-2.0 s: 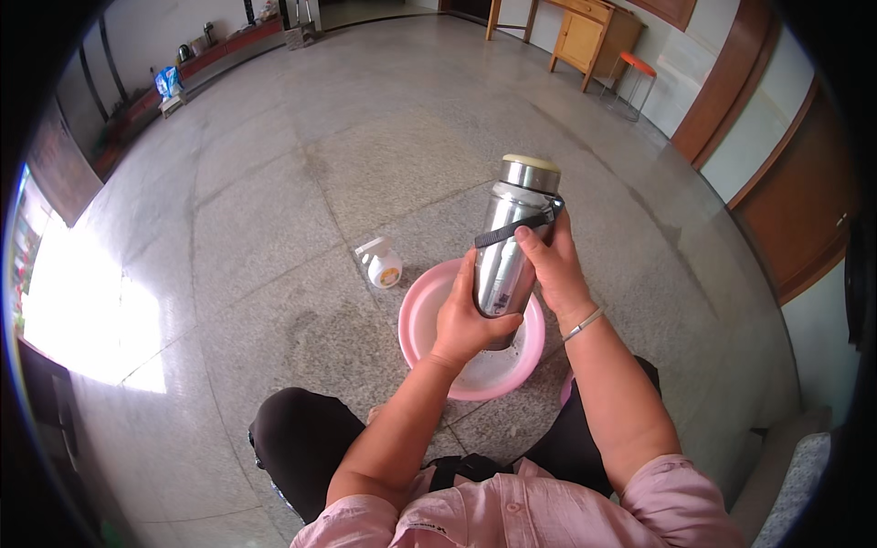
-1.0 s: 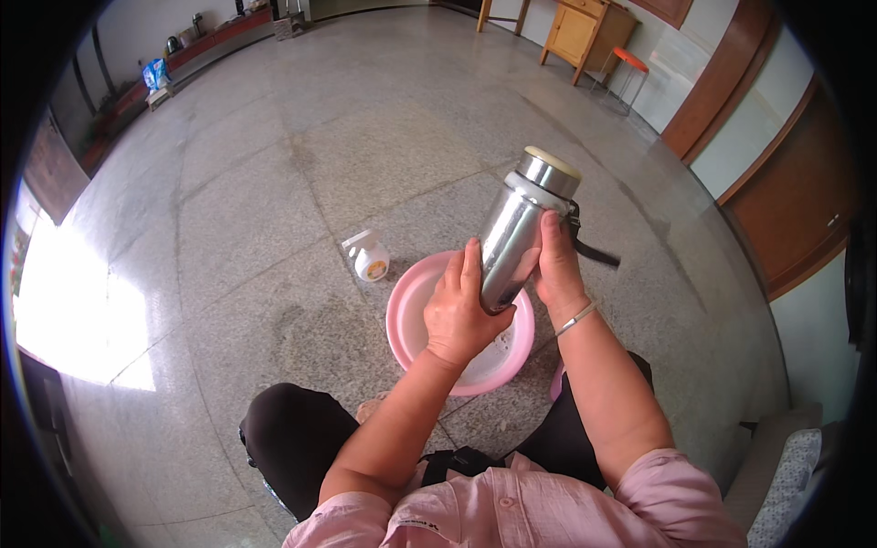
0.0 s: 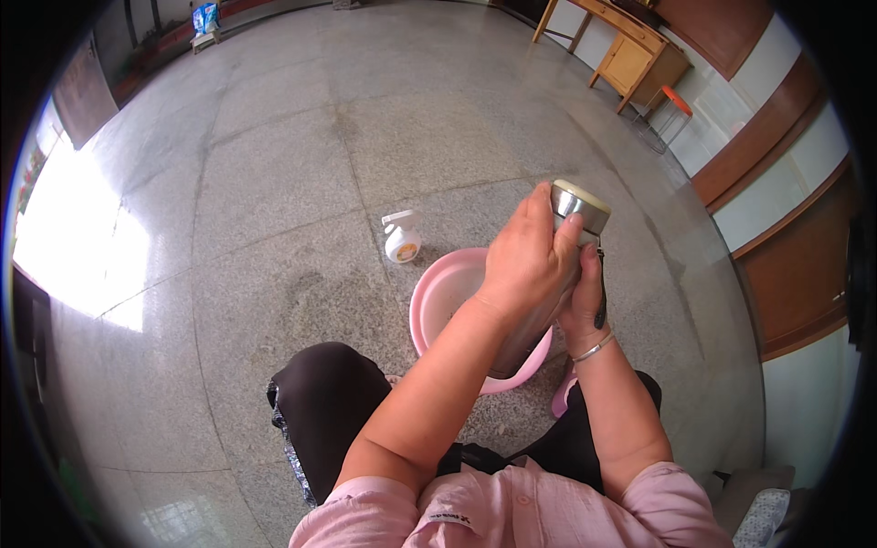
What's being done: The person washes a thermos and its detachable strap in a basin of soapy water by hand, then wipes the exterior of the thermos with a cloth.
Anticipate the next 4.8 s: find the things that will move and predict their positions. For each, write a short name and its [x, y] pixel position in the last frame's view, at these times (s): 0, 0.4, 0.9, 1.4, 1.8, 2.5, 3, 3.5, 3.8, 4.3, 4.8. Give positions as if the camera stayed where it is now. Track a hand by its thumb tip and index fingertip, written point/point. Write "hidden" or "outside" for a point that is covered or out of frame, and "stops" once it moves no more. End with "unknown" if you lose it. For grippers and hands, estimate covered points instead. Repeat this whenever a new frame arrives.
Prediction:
steel thermos with black strap: [552, 271] [588, 256] [586, 254] [573, 229] [586, 244] [586, 242] [609, 238] [599, 230] [594, 234] [593, 224] [592, 231]
left hand: [575, 220]/[543, 183] [574, 291]/[545, 241] [544, 312]/[545, 275] [548, 291]/[523, 249] [556, 315]/[532, 250] [604, 279]/[580, 207] [571, 320]/[537, 255] [564, 303]/[527, 240] [558, 295]/[529, 235] [534, 255]/[526, 237] [573, 290]/[524, 229]
right hand: [595, 241]/[559, 221] [652, 230]/[604, 213] [653, 223]/[618, 204] [564, 256]/[569, 234] [626, 230]/[617, 210] [603, 236]/[594, 211] [661, 224]/[640, 201] [642, 222]/[621, 205] [628, 228]/[608, 212] [635, 234]/[604, 208] [640, 224]/[610, 206]

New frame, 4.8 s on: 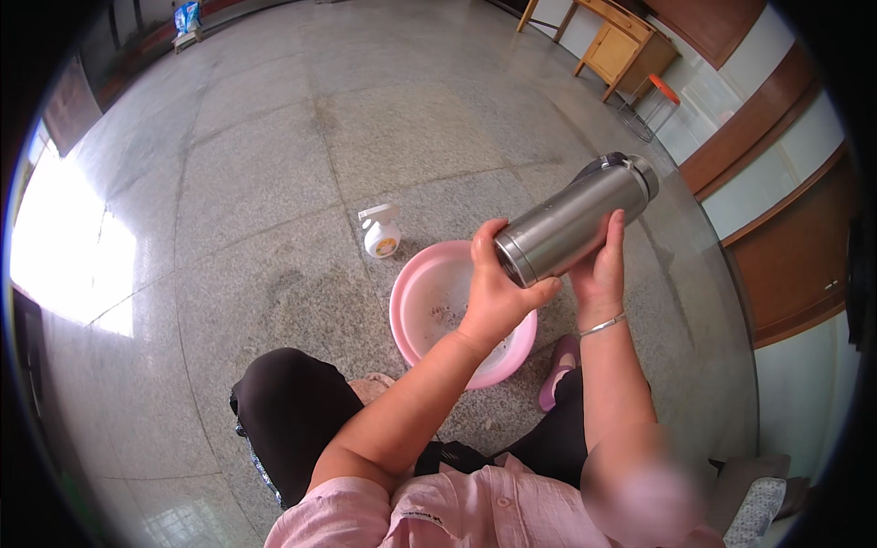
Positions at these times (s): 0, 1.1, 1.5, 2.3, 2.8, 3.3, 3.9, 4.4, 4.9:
steel thermos with black strap: [573, 222] [557, 230] [556, 223] [558, 218] [571, 219] [569, 234] [572, 234] [518, 271] [515, 278]
left hand: [553, 285]/[500, 222] [482, 247]/[476, 231] [575, 317]/[581, 263] [576, 297]/[566, 229] [571, 276]/[544, 202] [552, 290]/[516, 231] [493, 320]/[498, 276] [496, 240]/[490, 219] [486, 237]/[485, 257]
right hand: [625, 213]/[593, 195] [580, 222]/[588, 201] [578, 226]/[581, 206] [580, 225]/[575, 207] [583, 231]/[578, 199] [595, 231]/[586, 201] [612, 229]/[592, 201] [527, 276]/[531, 226] [511, 294]/[525, 230]

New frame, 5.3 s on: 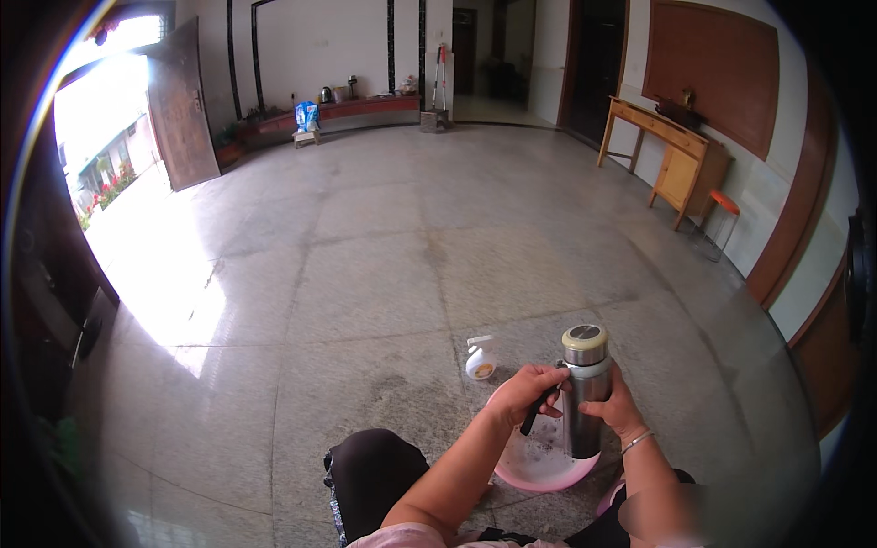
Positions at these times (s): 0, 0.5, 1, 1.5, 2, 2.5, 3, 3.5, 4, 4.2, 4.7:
steel thermos with black strap: [585, 392] [572, 393] [543, 364] [523, 370] [523, 370] [530, 375] [543, 382] [538, 377] [526, 373] stops
left hand: [567, 369]/[565, 387] [581, 367]/[585, 383] [569, 345]/[572, 359] [545, 367]/[550, 374] [543, 371]/[548, 376] [548, 376]/[553, 384] [551, 369]/[554, 384] [560, 370]/[569, 383] [558, 367]/[571, 383] [560, 367]/[576, 378] [562, 365]/[568, 389]
right hand: [580, 410]/[599, 355] [577, 406]/[580, 379] [571, 389]/[569, 399] [546, 397]/[543, 395] [542, 392]/[536, 399] [549, 389]/[540, 401] [555, 381]/[554, 399] [565, 379]/[565, 395] [564, 381]/[555, 392] stops

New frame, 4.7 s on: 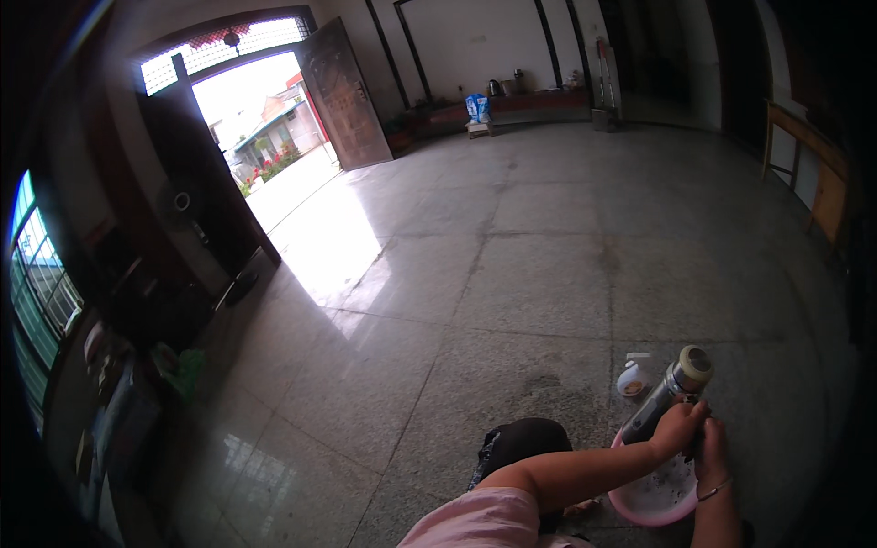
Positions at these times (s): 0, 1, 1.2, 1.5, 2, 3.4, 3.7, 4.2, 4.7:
steel thermos with black strap: [666, 395] [656, 385] [659, 390] [659, 398] [653, 388] [661, 381] [663, 370] [673, 390] [653, 368]
left hand: [703, 398]/[701, 424] [696, 379]/[697, 396] [697, 390]/[699, 407] [698, 398]/[699, 416] [694, 387]/[692, 404] [694, 377]/[694, 392] [685, 361]/[696, 378] [693, 392]/[698, 413] [678, 358]/[688, 377]
right hand: [705, 417]/[690, 418] [679, 442]/[676, 439] [697, 418]/[682, 415] [702, 416]/[689, 421] [698, 423]/[685, 432] [704, 435]/[695, 447] [692, 439]/[678, 440] [690, 417]/[678, 411] [684, 440]/[677, 449]

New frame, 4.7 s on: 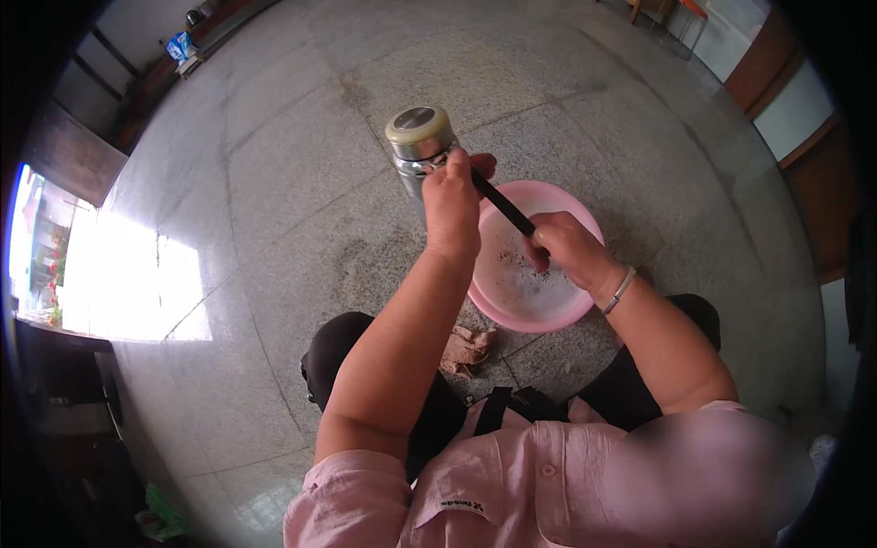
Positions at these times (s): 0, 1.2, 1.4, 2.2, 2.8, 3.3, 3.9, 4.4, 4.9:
steel thermos with black strap: [430, 178] [465, 175] [476, 176] [479, 191] [453, 178] [488, 175] [468, 181] [455, 177] [489, 193]
left hand: [457, 150]/[489, 164] [483, 155]/[515, 167] [504, 163]/[532, 181] [520, 173]/[536, 196] [492, 159]/[516, 185] [524, 167]/[541, 196] [510, 167]/[529, 193] [492, 156]/[515, 181] [517, 169]/[536, 196]
right hand: [534, 239]/[533, 254] [534, 203]/[518, 203] [526, 197]/[507, 193] [531, 196]/[516, 201] [532, 223]/[526, 238] [540, 207]/[529, 214] [535, 215]/[532, 229] [542, 234]/[527, 245] [523, 202]/[507, 211]

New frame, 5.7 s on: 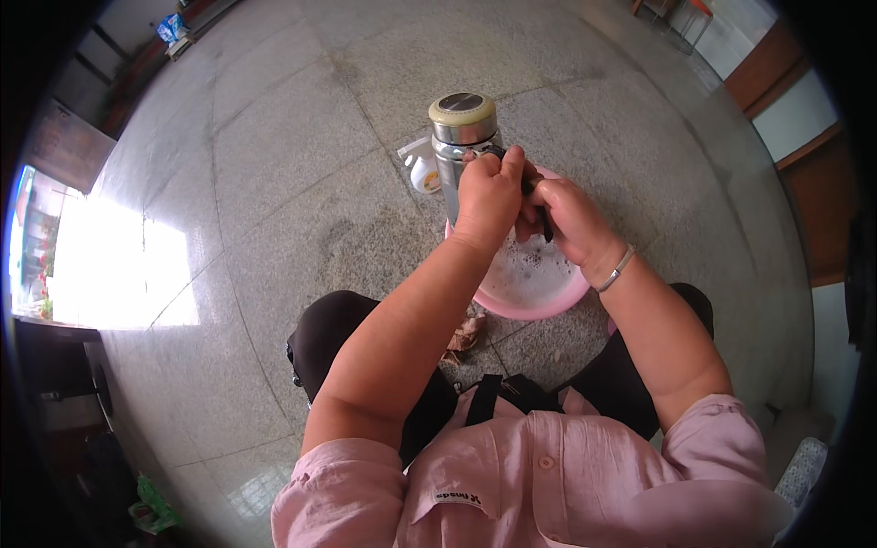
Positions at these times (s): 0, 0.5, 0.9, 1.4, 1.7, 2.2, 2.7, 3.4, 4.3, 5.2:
steel thermos with black strap: [465, 163] [447, 153] [481, 166] [467, 178] [464, 168] [458, 158] [481, 164] [441, 148] [443, 154] [464, 154]
left hand: [517, 147]/[530, 179] [494, 140]/[516, 166] [524, 154]/[529, 186] [512, 163]/[513, 191] [511, 158]/[518, 182] [505, 147]/[520, 172] [522, 147]/[537, 178] [485, 128]/[513, 154] [483, 131]/[510, 153] [497, 141]/[525, 154]
right hand: [532, 194]/[524, 208] [547, 220]/[538, 237] [535, 198]/[518, 198] [528, 195]/[515, 208] [535, 200]/[527, 217] [546, 217]/[540, 239] [534, 192]/[517, 199] [535, 213]/[530, 232] [546, 186]/[530, 206] [527, 195]/[511, 176]

